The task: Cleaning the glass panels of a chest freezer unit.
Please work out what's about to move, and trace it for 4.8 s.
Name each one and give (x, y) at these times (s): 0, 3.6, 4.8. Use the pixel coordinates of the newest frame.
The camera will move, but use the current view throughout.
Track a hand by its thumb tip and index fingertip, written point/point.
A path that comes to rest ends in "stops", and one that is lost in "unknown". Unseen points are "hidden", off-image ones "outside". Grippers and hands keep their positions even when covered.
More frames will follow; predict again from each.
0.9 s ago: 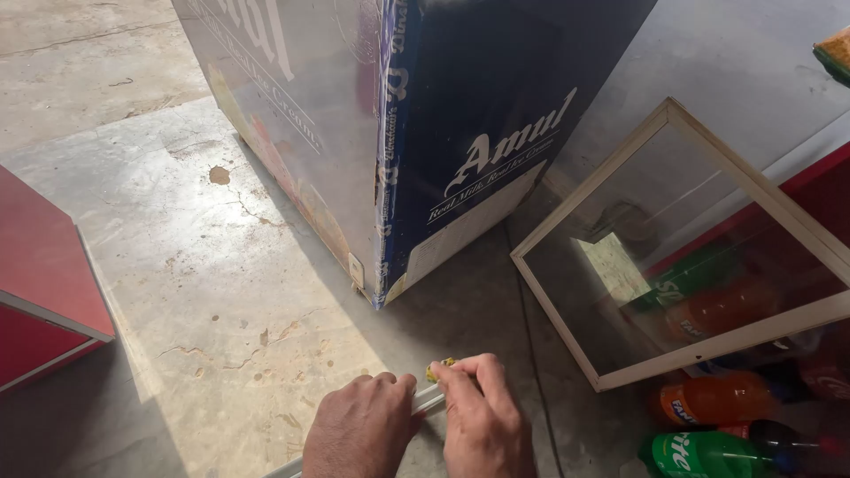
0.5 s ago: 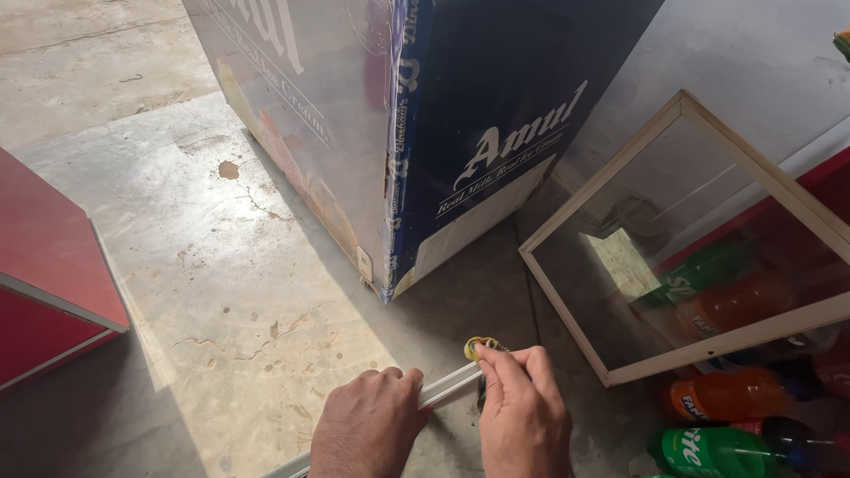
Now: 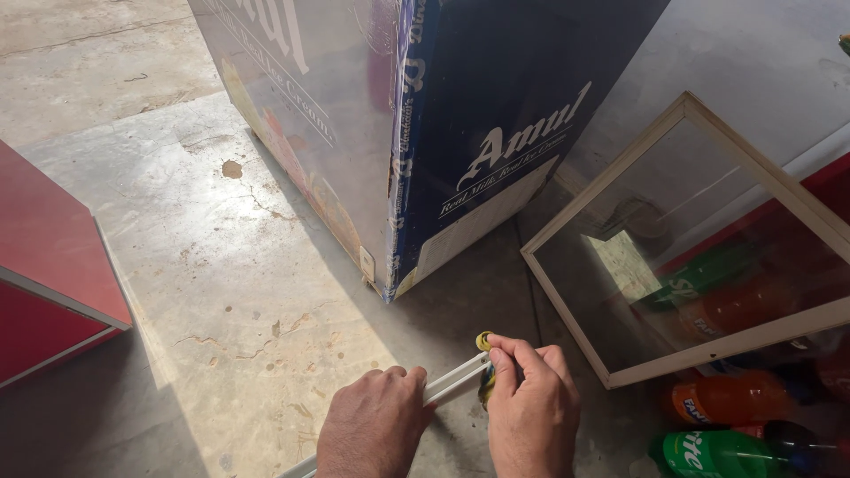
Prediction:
white-framed glass panel: (392, 418) outside outside
small yellow scrubbing rag: (486, 356) outside outside
right hand: (492, 348)/(493, 335) outside outside

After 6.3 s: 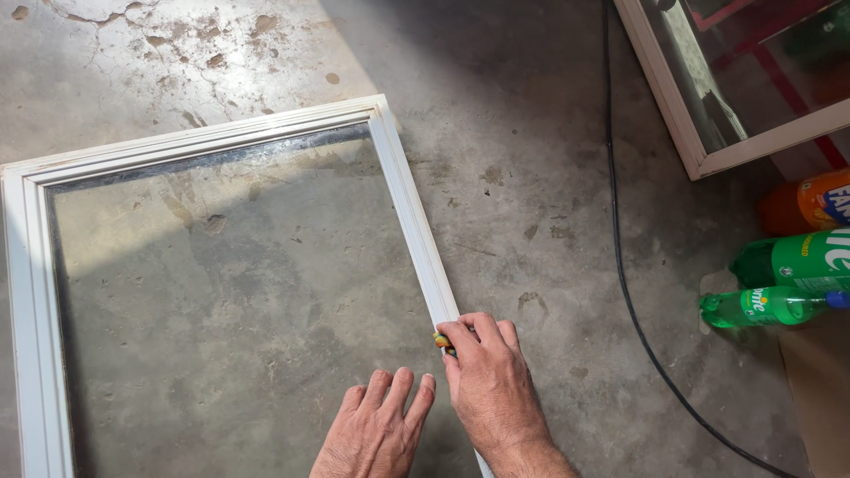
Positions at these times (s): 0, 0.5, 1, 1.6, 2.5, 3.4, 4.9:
left hand: (415, 419)/(421, 379) (396, 427)/(421, 368) (397, 429)/(421, 364) (402, 419)/(421, 363) (401, 406)/(423, 353) (384, 248)/(385, 215) (353, 150)/(357, 112)
right hand: (444, 364)/(442, 329) (445, 376)/(442, 332) (450, 366)/(441, 329) (448, 369)/(442, 331) (449, 360)/(443, 320) (421, 244)/(409, 204) (387, 182)/(375, 146)

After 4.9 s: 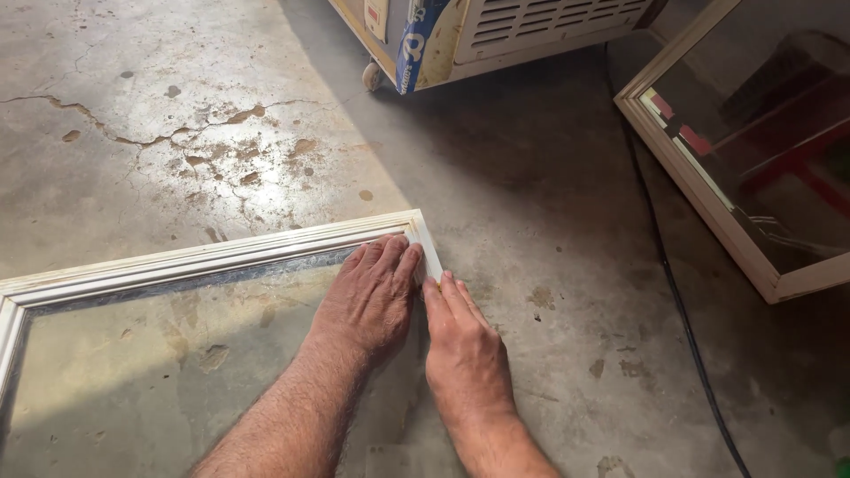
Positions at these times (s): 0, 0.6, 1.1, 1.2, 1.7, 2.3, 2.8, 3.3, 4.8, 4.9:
small yellow scrubbing rag: hidden (401, 238) (405, 209) (394, 203) (340, 202) (266, 214) (224, 227) (198, 224) hidden hidden
left hand: (409, 282)/(412, 242) (388, 265)/(384, 224) (333, 264)/(337, 218) (319, 260)/(322, 215) (292, 253)/(294, 213) (233, 239)/(234, 240) (126, 280)/(143, 249) (93, 281)/(106, 254) outside/(15, 275) outside/(27, 290)
right hand: (448, 317)/(433, 278) (418, 259)/(411, 232) (422, 223)/(417, 202) (408, 218)/(406, 197) (352, 219)/(343, 200) (286, 244)/(267, 211) (239, 270)/(244, 222) (180, 276)/(210, 225) (35, 402)/(56, 396) (14, 377)/(15, 369)

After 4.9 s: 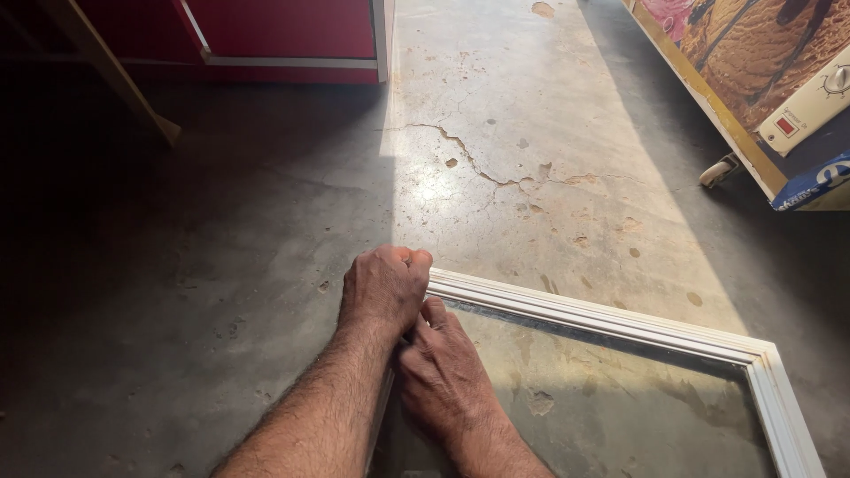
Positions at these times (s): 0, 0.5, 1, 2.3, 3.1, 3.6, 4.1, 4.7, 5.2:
left hand: (414, 254)/(414, 288) (415, 273)/(404, 293) (406, 311)/(405, 289) (336, 476)/(357, 392) outside/(352, 408) outside/(340, 432) outside outside outside
right hand: (400, 361)/(396, 353) (358, 428)/(350, 410) (333, 465)/(322, 442) outside outside outside outside outside outside

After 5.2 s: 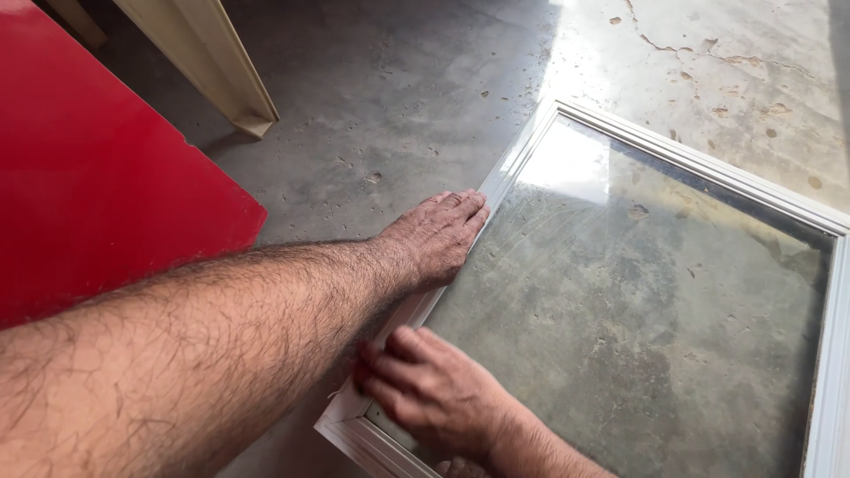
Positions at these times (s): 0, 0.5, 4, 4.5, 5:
left hand: (466, 234)/(487, 205) (474, 232)/(494, 201) (574, 341)/(613, 310) (574, 348)/(617, 317) (574, 358)/(622, 325)
right hand: (379, 397)/(361, 372) (402, 354)/(388, 332) unknown

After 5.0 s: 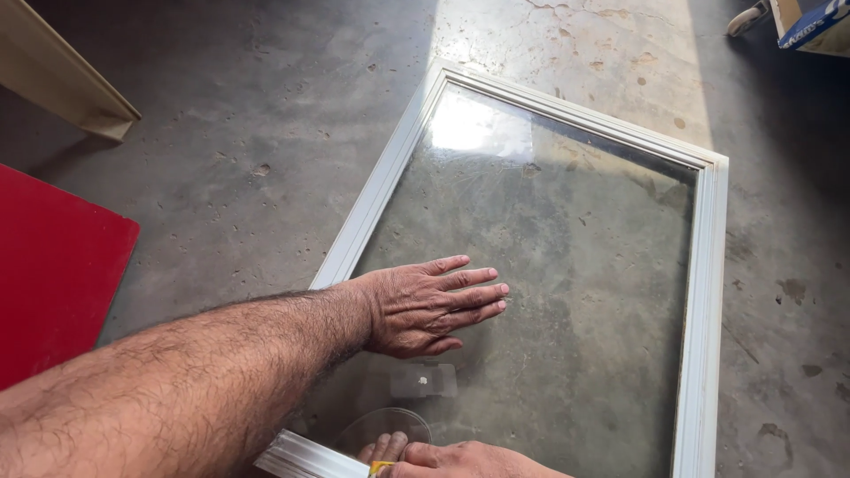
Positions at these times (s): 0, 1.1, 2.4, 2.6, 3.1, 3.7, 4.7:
small yellow scrubbing rag: (381, 469) hidden outside hidden hidden hidden (678, 470)
left hand: (462, 347)/(505, 304) (471, 375)/(519, 337) (536, 447)/(590, 405) (541, 451)/(596, 412) (569, 472)/(623, 432) outside/(637, 444) (563, 476)/(624, 451)
right hand: outside/(385, 470) outside outside outside outside outside (669, 462)/(680, 474)

